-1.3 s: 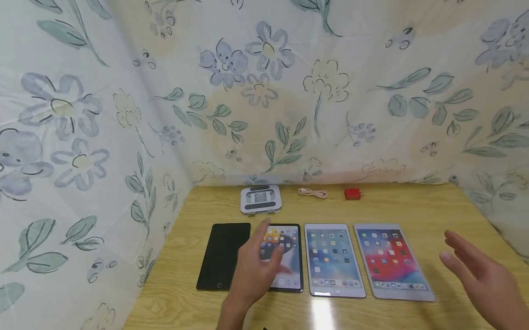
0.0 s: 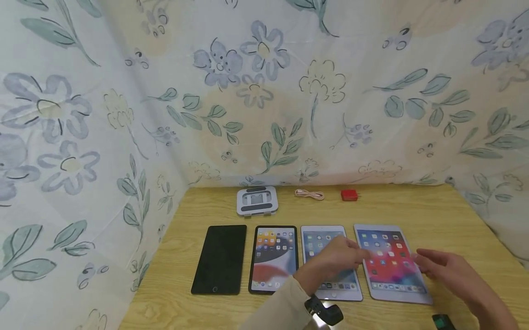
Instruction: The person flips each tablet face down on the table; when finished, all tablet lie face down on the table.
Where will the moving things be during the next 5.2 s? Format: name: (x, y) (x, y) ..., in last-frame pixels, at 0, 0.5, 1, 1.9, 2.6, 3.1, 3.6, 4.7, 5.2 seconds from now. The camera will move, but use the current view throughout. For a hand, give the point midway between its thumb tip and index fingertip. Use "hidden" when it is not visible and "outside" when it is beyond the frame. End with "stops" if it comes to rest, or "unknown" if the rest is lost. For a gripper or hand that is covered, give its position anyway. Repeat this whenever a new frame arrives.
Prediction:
large gold tablet with white bezel: (392, 262) (410, 262) (402, 257) (386, 261) (391, 262) stops
gold tablet with white bezel: (331, 262) (331, 262) (331, 262) (331, 262) (331, 262) (331, 262) (331, 262) (359, 258) (354, 254)
left hand: (372, 259) (393, 256) (394, 225) (363, 239) (366, 247) (329, 244) (300, 253) (344, 238) (354, 222)
right hand: (420, 256) (437, 243) (404, 230) (413, 247) (420, 246) (408, 241) (372, 250) (380, 239) (364, 229)

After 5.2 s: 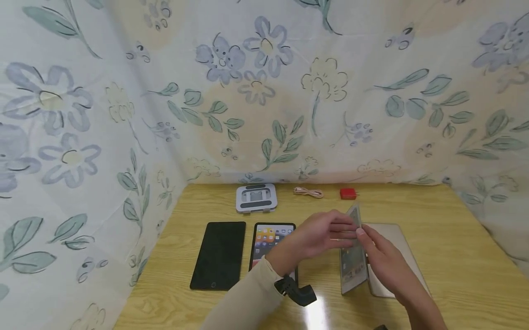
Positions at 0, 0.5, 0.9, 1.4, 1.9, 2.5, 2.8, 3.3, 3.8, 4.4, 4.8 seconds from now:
gold tablet with white bezel: (353, 251) (327, 250) (322, 255) (326, 256) (331, 256) stops
left hand: (354, 219) (314, 221) (298, 231) (300, 238) (310, 238) (303, 244) (284, 237) (249, 242) (250, 247) (254, 246) (260, 246)
right hand: (363, 227) (341, 234) (350, 246) (353, 244) (356, 243) (357, 241) (346, 239) (318, 244) (305, 247) (304, 241) (301, 237)

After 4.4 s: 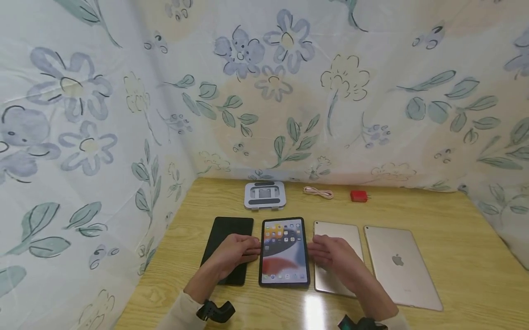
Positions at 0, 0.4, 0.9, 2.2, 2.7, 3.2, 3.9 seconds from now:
gray tablet with thin black bezel: (284, 252) (289, 251) (305, 252) (299, 240) (284, 244) (277, 249) (278, 252)
left hand: (262, 243) (268, 243) (280, 234) (297, 220) (275, 215) (265, 223) (260, 229)
right hand: (313, 241) (310, 237) (327, 233) (309, 223) (295, 225) (307, 232) (310, 239)

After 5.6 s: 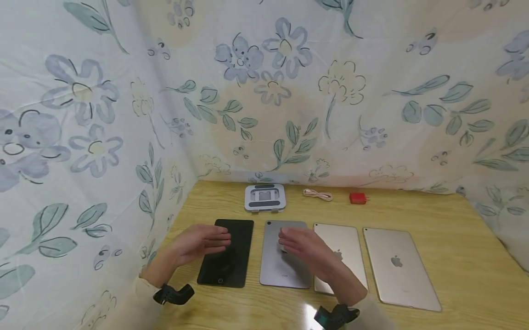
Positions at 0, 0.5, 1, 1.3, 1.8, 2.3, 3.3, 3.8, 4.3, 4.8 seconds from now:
dark gray tablet with black screen: (226, 253) (226, 253) (227, 253) (229, 252) (234, 249) (242, 248) (245, 246) (241, 246) (235, 244) (227, 244)
left hand: (227, 231) (203, 238) (205, 237) (207, 236) (214, 234) (238, 224) (252, 219) (249, 215) (240, 212) (225, 210)
right hand: (283, 232) (258, 236) (256, 236) (257, 234) (253, 230) (260, 227) (253, 222) (246, 218) (238, 216) (232, 217)

